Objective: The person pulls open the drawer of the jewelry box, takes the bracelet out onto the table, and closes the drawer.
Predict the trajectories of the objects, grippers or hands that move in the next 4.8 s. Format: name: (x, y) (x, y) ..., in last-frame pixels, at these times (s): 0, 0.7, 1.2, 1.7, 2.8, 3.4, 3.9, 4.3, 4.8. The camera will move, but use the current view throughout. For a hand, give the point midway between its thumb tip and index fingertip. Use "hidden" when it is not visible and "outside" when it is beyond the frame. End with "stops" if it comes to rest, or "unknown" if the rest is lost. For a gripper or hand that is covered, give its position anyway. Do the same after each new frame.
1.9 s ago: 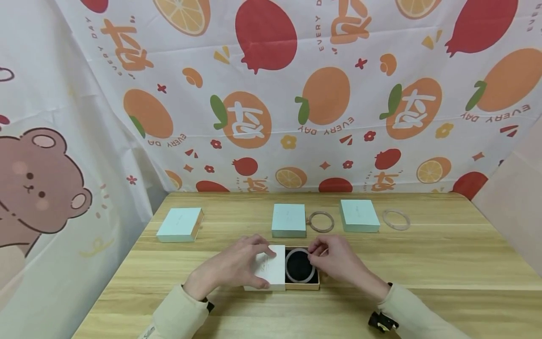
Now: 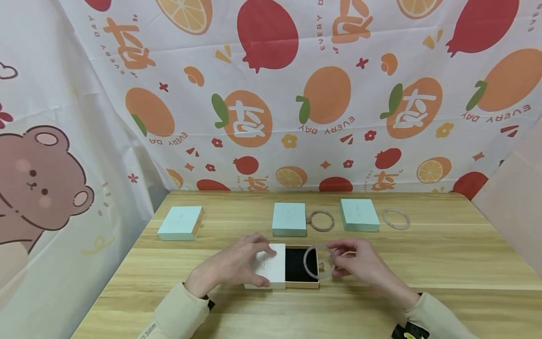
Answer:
gray-brown bangle bracelet: (318, 262) (336, 254) (341, 256) (342, 256) (351, 257) stops
right hand: (316, 254) (334, 247) (338, 248) (339, 252) (347, 249) (306, 261) stops

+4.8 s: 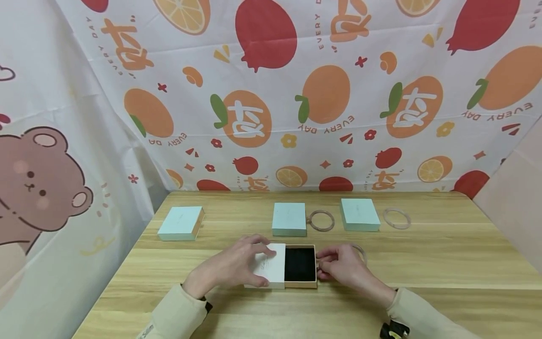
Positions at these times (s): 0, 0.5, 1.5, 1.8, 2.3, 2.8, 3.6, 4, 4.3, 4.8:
right hand: (303, 264) (302, 263) (291, 263) (290, 263) (283, 262) (275, 262) (271, 261) (271, 261) (271, 261) (282, 261)

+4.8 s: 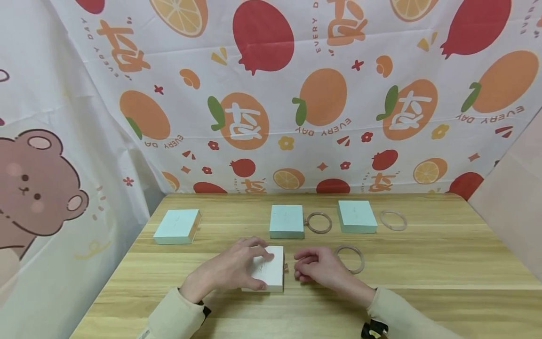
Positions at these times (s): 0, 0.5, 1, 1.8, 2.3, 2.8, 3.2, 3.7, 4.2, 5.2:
white jewelry box: (264, 268) (272, 270) (283, 268) (304, 264) (311, 262) stops
mint green jewelry box: (177, 226) (177, 226) (177, 226) (177, 226) (177, 226) (177, 226) (177, 226) (177, 226) (181, 230) (236, 267)
left hand: (254, 275) (264, 276) (275, 274) (295, 270) (304, 268) (306, 266) (283, 241) (195, 233) (185, 242) (229, 272)
right hand: (280, 263) (308, 253) (325, 252) (333, 250) (335, 250) (337, 250) (336, 251) (328, 251) (325, 253) (289, 267)

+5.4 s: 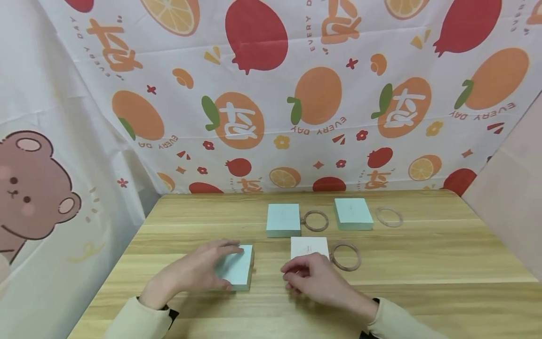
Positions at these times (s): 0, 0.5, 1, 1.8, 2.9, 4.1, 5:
mint green jewelry box: (233, 267) (230, 265) (230, 265) (230, 264) (219, 265) stops
left hand: (224, 271) (223, 271) (223, 270) (223, 271) (207, 272) stops
right hand: (269, 276) (244, 270) (235, 264) (240, 270) (237, 270) (253, 266) (242, 261)

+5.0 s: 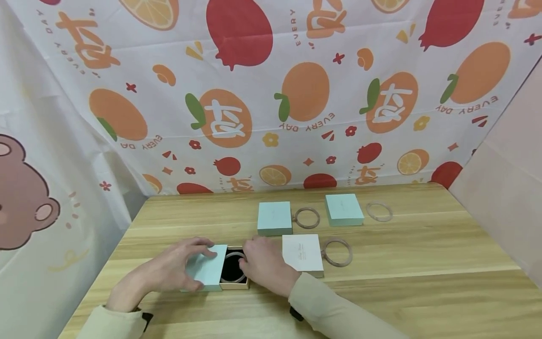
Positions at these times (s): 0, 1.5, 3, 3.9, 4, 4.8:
gray bangle bracelet: (234, 266) (252, 226) (243, 226) stops
right hand: (233, 263) (235, 221) (230, 245) (230, 245) (231, 245) (245, 265)

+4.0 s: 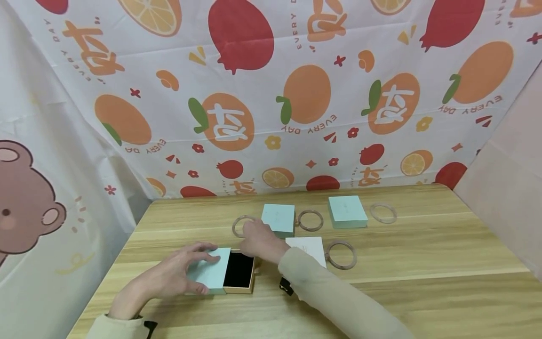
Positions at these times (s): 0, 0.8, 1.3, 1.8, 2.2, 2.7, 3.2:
mint green jewelry box: (214, 270) (217, 273) (217, 274) (214, 274) (210, 261) (212, 232) (213, 229)
left hand: (202, 278) (206, 282) (209, 283) (210, 283) (200, 269) (202, 240) (204, 234)
right hand: (234, 247) (248, 268) (241, 269) (224, 275) (227, 267) (254, 271) (279, 267)

